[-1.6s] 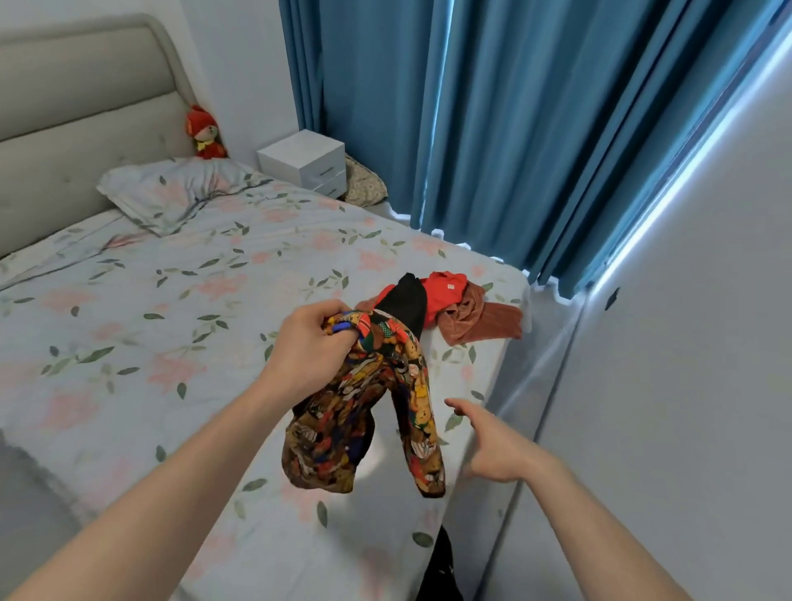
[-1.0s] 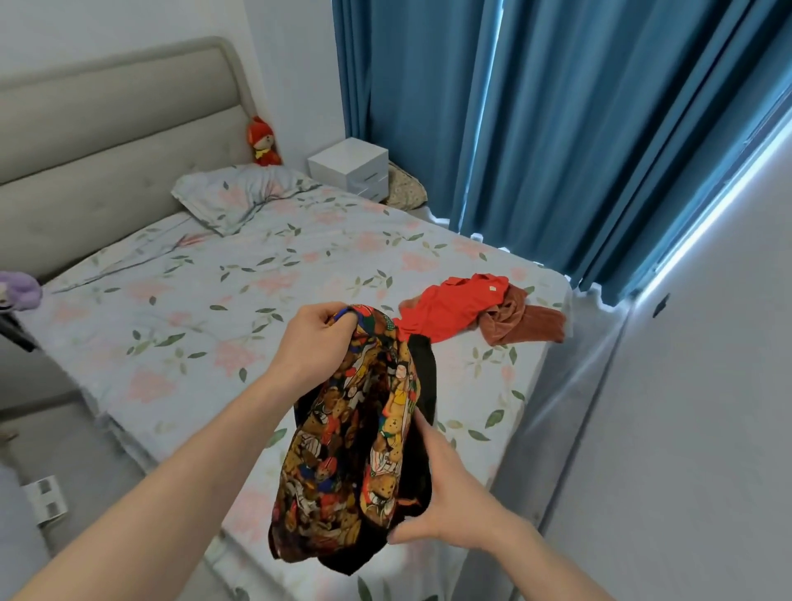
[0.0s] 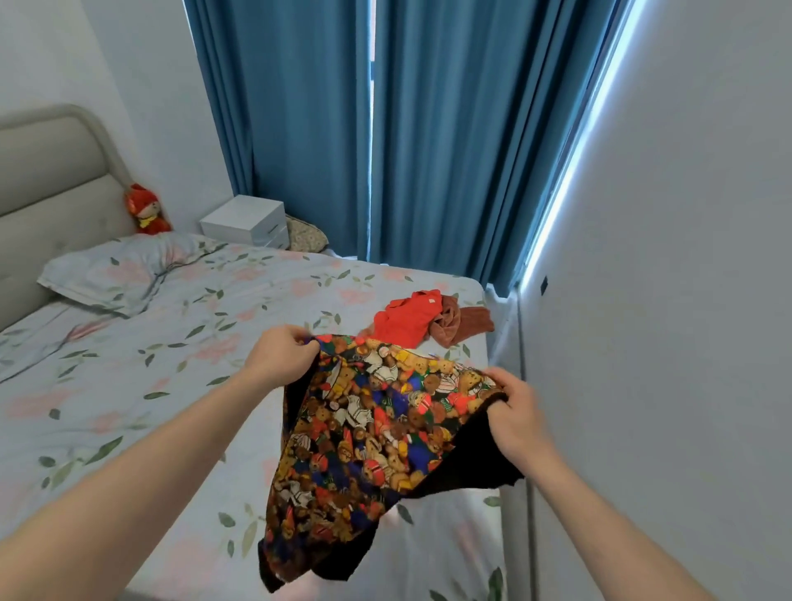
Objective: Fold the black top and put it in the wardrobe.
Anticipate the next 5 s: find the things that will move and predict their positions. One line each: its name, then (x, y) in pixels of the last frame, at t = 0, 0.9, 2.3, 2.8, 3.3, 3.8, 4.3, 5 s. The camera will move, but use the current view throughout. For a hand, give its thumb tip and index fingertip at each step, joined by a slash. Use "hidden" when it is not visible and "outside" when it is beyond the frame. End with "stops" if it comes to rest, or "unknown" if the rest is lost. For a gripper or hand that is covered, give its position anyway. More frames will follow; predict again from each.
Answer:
black top with colorful teddy bear print: (377, 440) (438, 500) (381, 508) (327, 462) (217, 410) (220, 444) (306, 414) (338, 454)
left hand: (312, 340)/(311, 356) (381, 371)/(390, 384) (248, 405)/(249, 423) (203, 359)/(200, 377) (74, 306)/(68, 323) (104, 324)/(86, 345) (216, 326)/(205, 331) (348, 468)/(316, 426)
right hand: (491, 407)/(463, 385) (449, 461)/(457, 460) (509, 507)/(510, 516) (482, 443)/(475, 454) (416, 414)/(419, 414) (375, 374)/(383, 387) (389, 344)/(395, 355) (381, 494)/(411, 466)

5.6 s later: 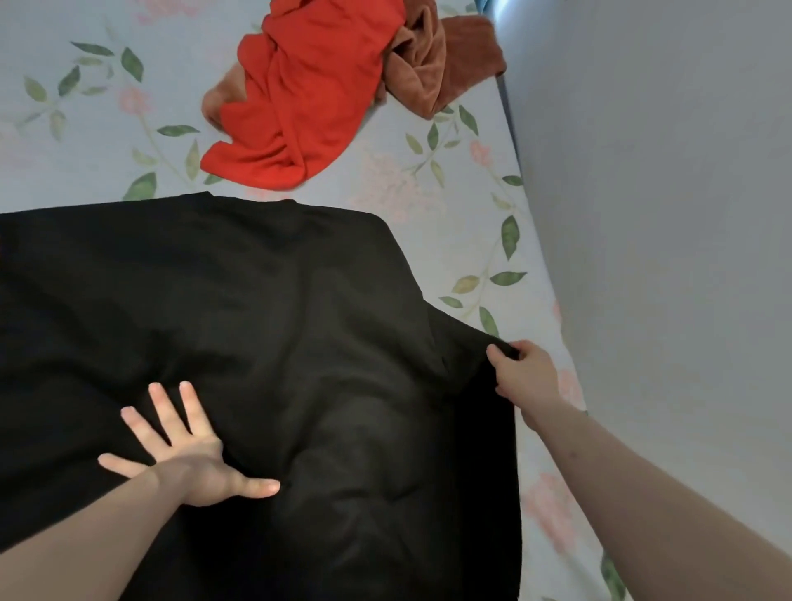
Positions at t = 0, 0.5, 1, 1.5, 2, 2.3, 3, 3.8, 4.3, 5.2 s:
black top with colorful teddy bear print: (254, 403) (232, 384) (224, 389) (236, 381) (232, 402) (245, 409) (195, 410) (194, 396) (146, 460) (202, 507)
right hand: (492, 344)/(497, 349) (502, 309)/(512, 319) (483, 272)/(515, 261) (565, 231)/(583, 218) (390, 358)/(411, 302) (302, 445)/(326, 374) (36, 560)/(183, 413) (44, 554)/(188, 413) (58, 567)/(177, 418) outside

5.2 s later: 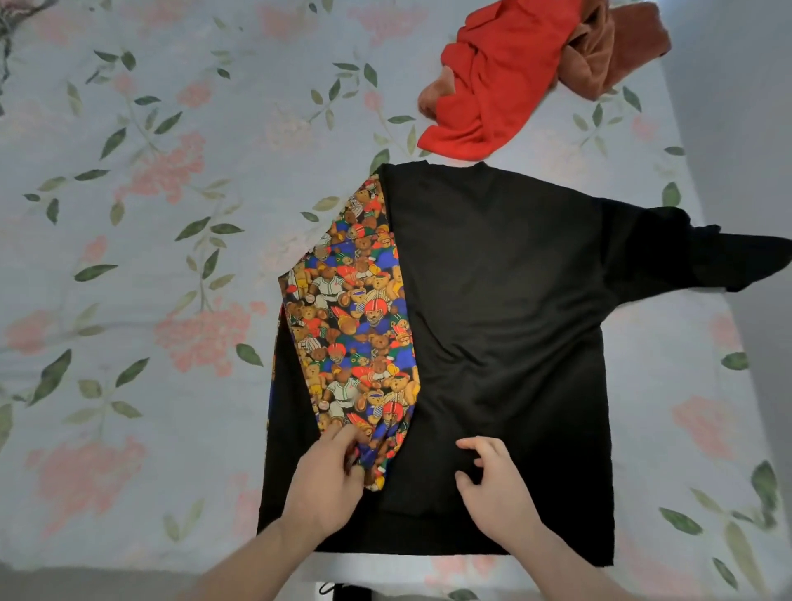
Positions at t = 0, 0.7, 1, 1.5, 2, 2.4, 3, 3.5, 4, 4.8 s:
black top with colorful teddy bear print: (445, 359) (450, 360) (442, 360) (456, 322) (461, 306) (479, 292) (457, 343) (442, 374) (437, 375) (442, 368)
left hand: (355, 463)/(369, 443) (406, 489)/(380, 416) (397, 399)/(381, 373) (503, 347)/(422, 285) (507, 345)/(419, 287) (512, 338)/(420, 285) (469, 376)/(437, 293) (369, 476)/(365, 427) (359, 479)/(367, 461) (369, 507)/(351, 476)
right hand: (458, 475)/(454, 445) (467, 463)/(476, 409) (466, 462)/(468, 416) (674, 275)/(708, 283) (681, 248)/(699, 254) (591, 245)/(590, 219) (515, 394)/(494, 329) (470, 497)/(473, 481) (446, 475)/(465, 487) (488, 473)/(511, 505)

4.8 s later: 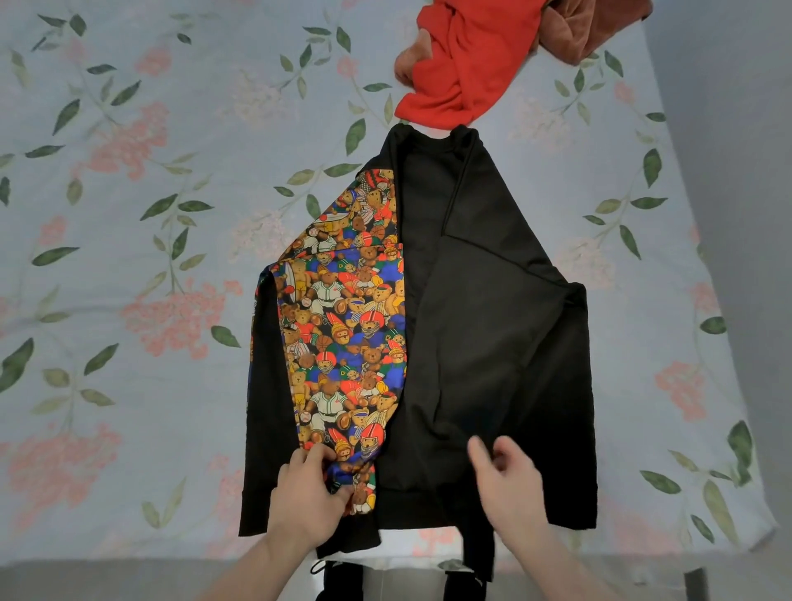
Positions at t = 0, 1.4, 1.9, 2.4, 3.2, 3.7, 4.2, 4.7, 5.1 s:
black top with colorful teddy bear print: (423, 341) (426, 325) (429, 315) (429, 313) (432, 349) (422, 383) (422, 382) (420, 372) (420, 355)
left hand: (353, 482)/(334, 452) (374, 211)/(352, 185) (377, 229)/(351, 187) (375, 215)/(366, 187) (360, 277)/(352, 264) (305, 327)/(327, 315) (331, 319)/(333, 316) (371, 313)/(326, 272) (375, 307)/(325, 272)
right hand: (470, 442)/(493, 471) (462, 218)/(518, 186) (482, 202)/(502, 197) (478, 211)/(483, 202) (515, 283)/(506, 274) (527, 328)/(508, 333) (503, 335)/(505, 310) (454, 328)/(505, 293) (453, 322)/(504, 294)

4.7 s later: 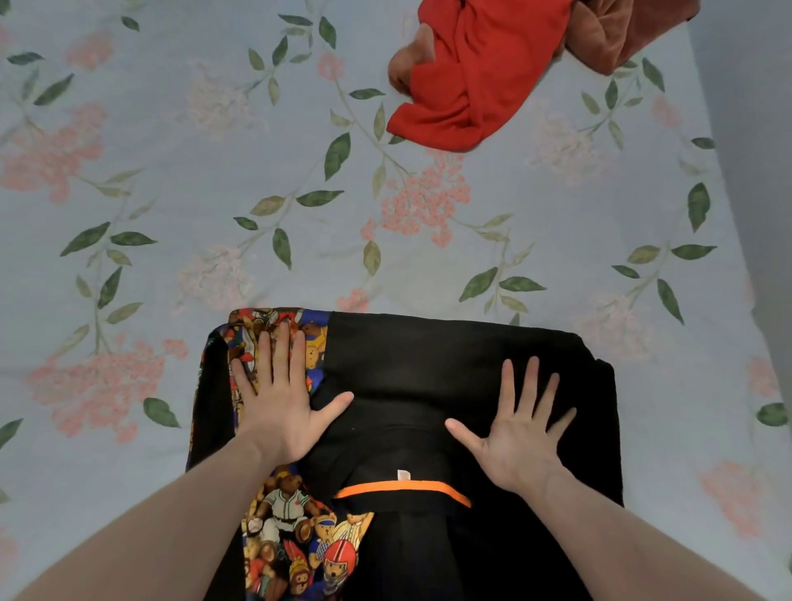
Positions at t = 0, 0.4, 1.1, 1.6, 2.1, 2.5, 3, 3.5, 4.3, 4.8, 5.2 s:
black top with colorful teddy bear print: (406, 471) (407, 447) (393, 477) (392, 471) (398, 481) (403, 487) (404, 493) (406, 515) (423, 395) (411, 396) (411, 399)
left hand: (347, 387)/(292, 330) (352, 380)/(293, 328) (337, 394)/(285, 339) (339, 414)/(268, 356) (336, 408)/(264, 354) (267, 540)/(194, 504) outside outside (284, 299)/(299, 312) (353, 363)/(346, 296) (350, 316)/(329, 348)
right hand: (452, 412)/(516, 363) (450, 402)/(514, 360) (486, 423)/(565, 377) (493, 413)/(575, 383) (496, 415)/(577, 379) (558, 567)/(621, 520) outside outside (548, 320)/(552, 325) (472, 348)/(483, 319) (486, 316)/(534, 352)

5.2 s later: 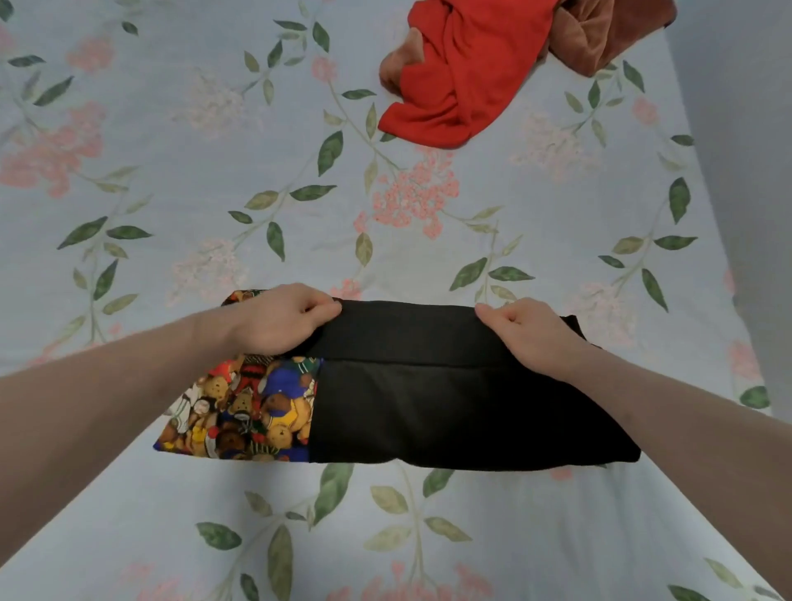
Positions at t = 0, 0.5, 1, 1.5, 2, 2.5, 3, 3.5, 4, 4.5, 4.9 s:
black top with colorful teddy bear print: (402, 384) (392, 385) (392, 372) (392, 371) (396, 370) (422, 373) (394, 378) (400, 377) (422, 385) (334, 370) (283, 370)
left hand: (342, 304)/(322, 336) (358, 286)/(334, 316) (349, 280)/(339, 297) (346, 278)/(337, 291) (354, 279)/(344, 293) (290, 280)/(263, 262) (235, 301)/(208, 320) (453, 370)/(426, 322) (446, 404)/(438, 364) (336, 333)/(366, 316) (212, 337)/(253, 338)
right hand: (475, 305)/(520, 337) (501, 308)/(512, 341) (506, 301)/(513, 332) (520, 296)/(520, 321) (529, 341)/(557, 321) (530, 345)/(559, 326) (510, 343)/(537, 323) (569, 373)/(577, 367) (592, 372)/(578, 353) (420, 297)/(423, 283) (266, 323)/(257, 305)

